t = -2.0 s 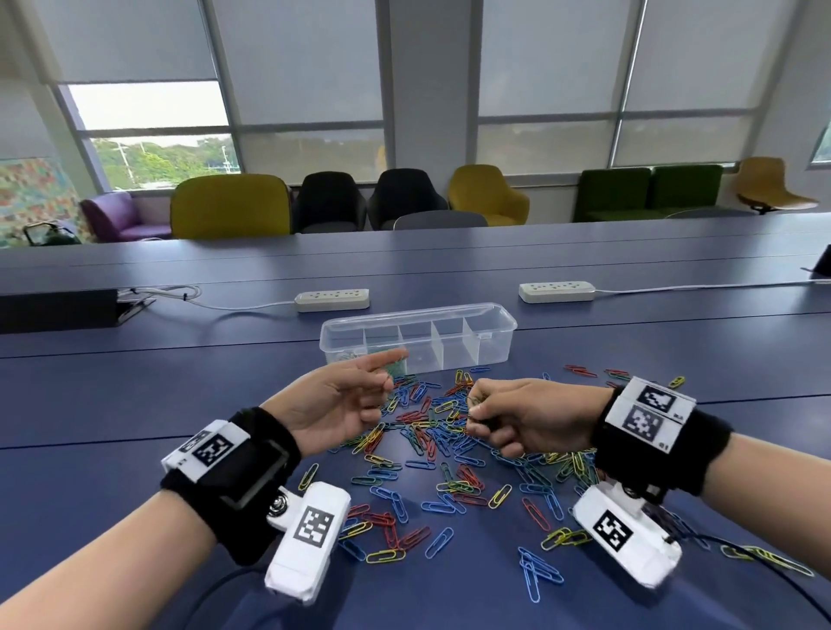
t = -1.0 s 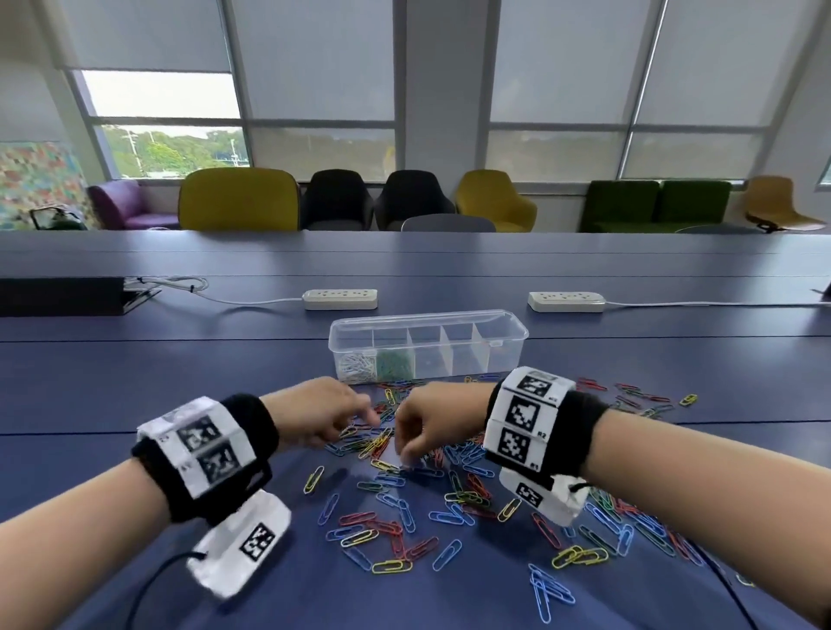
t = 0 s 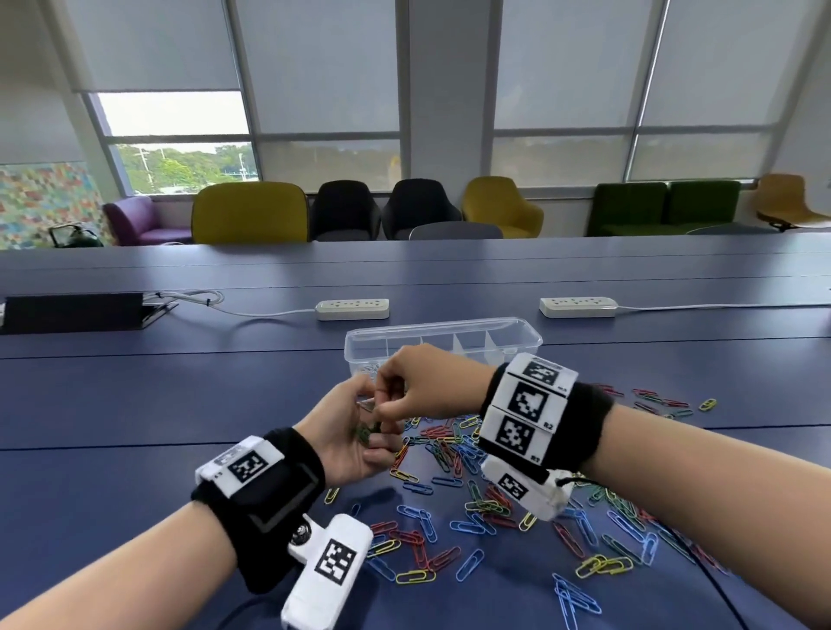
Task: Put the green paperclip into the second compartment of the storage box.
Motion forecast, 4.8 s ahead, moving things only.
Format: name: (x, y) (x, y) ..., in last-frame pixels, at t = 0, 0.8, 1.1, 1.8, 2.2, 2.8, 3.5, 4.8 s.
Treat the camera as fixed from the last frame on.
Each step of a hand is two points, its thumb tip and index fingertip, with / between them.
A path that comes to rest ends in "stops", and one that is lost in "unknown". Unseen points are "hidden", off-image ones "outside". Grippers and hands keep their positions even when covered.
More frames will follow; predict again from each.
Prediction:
bunch of green paperclips: (366, 426) hidden hidden (346, 389) hidden hidden hidden (380, 404)
left hand: (388, 398)/(380, 414) (379, 457)/(371, 454) (381, 437)/(370, 438) (360, 375)/(360, 377) (374, 380)/(376, 382) (372, 423)/(358, 426) (365, 400)/(356, 397) (393, 386)/(388, 378)
right hand: (375, 406)/(380, 409) (402, 427)/(404, 420) (422, 427)/(425, 426) (444, 394)/(447, 387) (457, 395)/(455, 392) (426, 371)/(422, 384) (420, 415)/(418, 409) (404, 343)/(408, 347)

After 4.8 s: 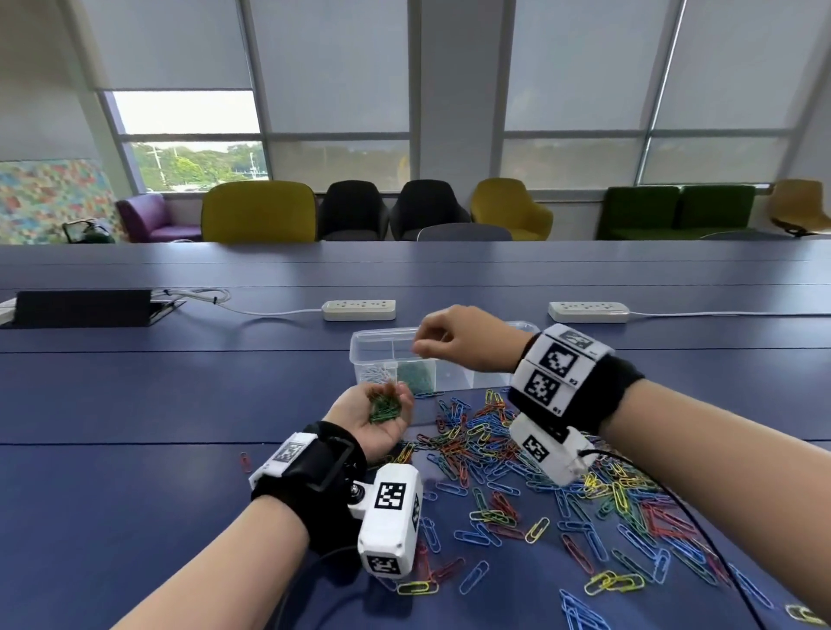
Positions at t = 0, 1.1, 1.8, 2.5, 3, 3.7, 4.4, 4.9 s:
bunch of green paperclips: (384, 408) hidden hidden (384, 398) (429, 404) hidden hidden (416, 377)
left hand: (398, 390)/(393, 382) (443, 394)/(442, 396) (436, 406)/(422, 409) (414, 379)/(397, 380) (441, 374)/(469, 366) (419, 290)/(426, 308) (454, 332)/(450, 332) (470, 446)/(474, 434)
right hand: (410, 346)/(414, 350) (474, 427)/(464, 418) (475, 443)/(481, 433) (488, 403)/(469, 409) (436, 373)/(435, 366) (475, 378)/(486, 315) (495, 352)/(497, 331) (537, 494)/(539, 475)

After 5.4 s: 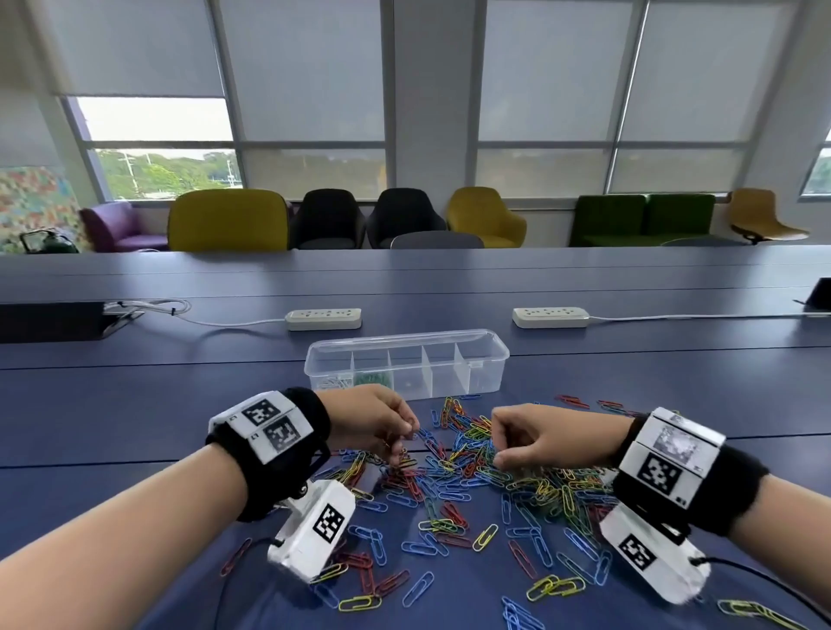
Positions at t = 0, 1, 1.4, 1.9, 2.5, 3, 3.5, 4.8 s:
left hand: (404, 432)/(413, 434) (390, 485)/(370, 488) (376, 455)/(359, 451) (354, 431)/(367, 423) (357, 417)/(366, 432) (368, 446)/(370, 440) (376, 455)/(372, 448) (356, 402)/(390, 407)
right hand: (487, 462)/(499, 454) (426, 510)/(418, 494) (424, 514)/(409, 490) (436, 462)/(452, 470) (432, 438)/(465, 463) (430, 534)/(445, 523) (449, 474)/(466, 484) (373, 406)/(384, 408)

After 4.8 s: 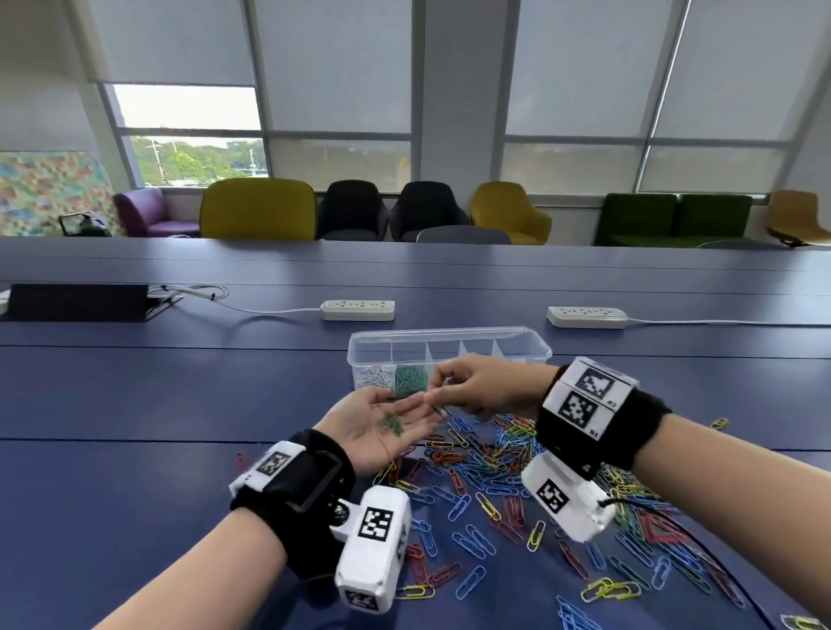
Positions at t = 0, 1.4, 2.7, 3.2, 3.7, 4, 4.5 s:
bunch of green paperclips: (391, 423) hidden hidden (336, 389) hidden hidden hidden
left hand: (402, 393)/(436, 401) (443, 467)/(442, 461) (415, 399)/(401, 405) (362, 369)/(345, 376) (375, 362)/(369, 367) (373, 373)/(384, 365) (476, 430)/(495, 427)
right hand: (421, 399)/(432, 401) (484, 472)/(490, 470) (441, 451)/(441, 440) (449, 482)/(445, 471) (447, 468)/(406, 456) (517, 445)/(481, 434) (573, 447)/(528, 439)

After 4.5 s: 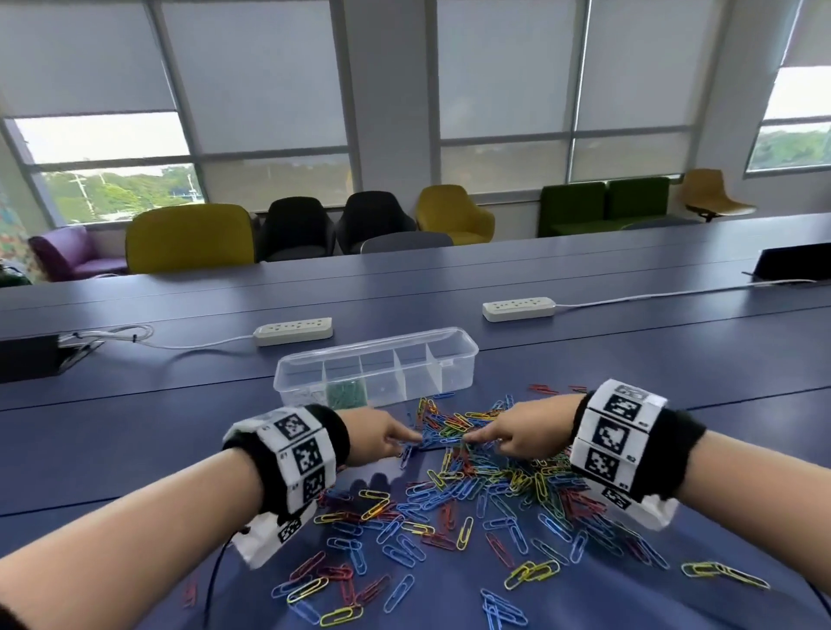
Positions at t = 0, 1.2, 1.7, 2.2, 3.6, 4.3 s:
bunch of green paperclips: hidden hidden hidden (393, 405) hidden (383, 432)
left hand: (405, 438)/(426, 432) (438, 468)/(431, 457) (426, 431)/(411, 436) (412, 390)/(401, 396) (452, 434)/(441, 432) (393, 407)/(407, 402)
right hand: (496, 440)/(458, 438) (461, 438)/(468, 436) (467, 426)/(478, 423) (474, 407)/(492, 415) (487, 402)/(483, 418) (453, 396)/(467, 397)

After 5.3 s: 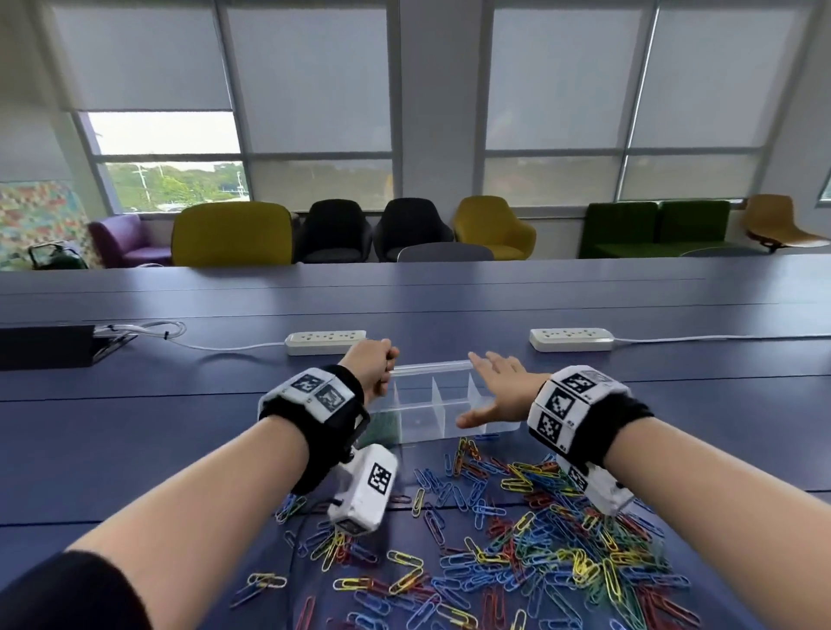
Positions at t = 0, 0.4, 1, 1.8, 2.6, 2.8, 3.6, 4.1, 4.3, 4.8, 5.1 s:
small bunch of green paperclips: hidden hidden hidden hidden hidden hidden hidden (577, 526) (591, 535) (626, 554) (607, 550)
left hand: (388, 342)/(394, 353) (382, 386)/(393, 394) (434, 495)/(469, 479) (450, 479)/(449, 463) (454, 449)/(464, 444) (470, 477)/(503, 497) (513, 505)/(504, 521) (469, 484)/(492, 483) (492, 499)/(502, 513) (507, 563)/(492, 560) (538, 564)/(514, 543)
right hand: (455, 421)/(471, 352) (450, 418)/(467, 363) (521, 482)/(473, 477) (483, 494)/(495, 492) (610, 477)/(585, 478) (562, 484)/(553, 511) (555, 499)/(574, 510) (554, 494)/(569, 512) (563, 509)/(575, 519) (594, 602)/(594, 587) (586, 604)/(583, 569)

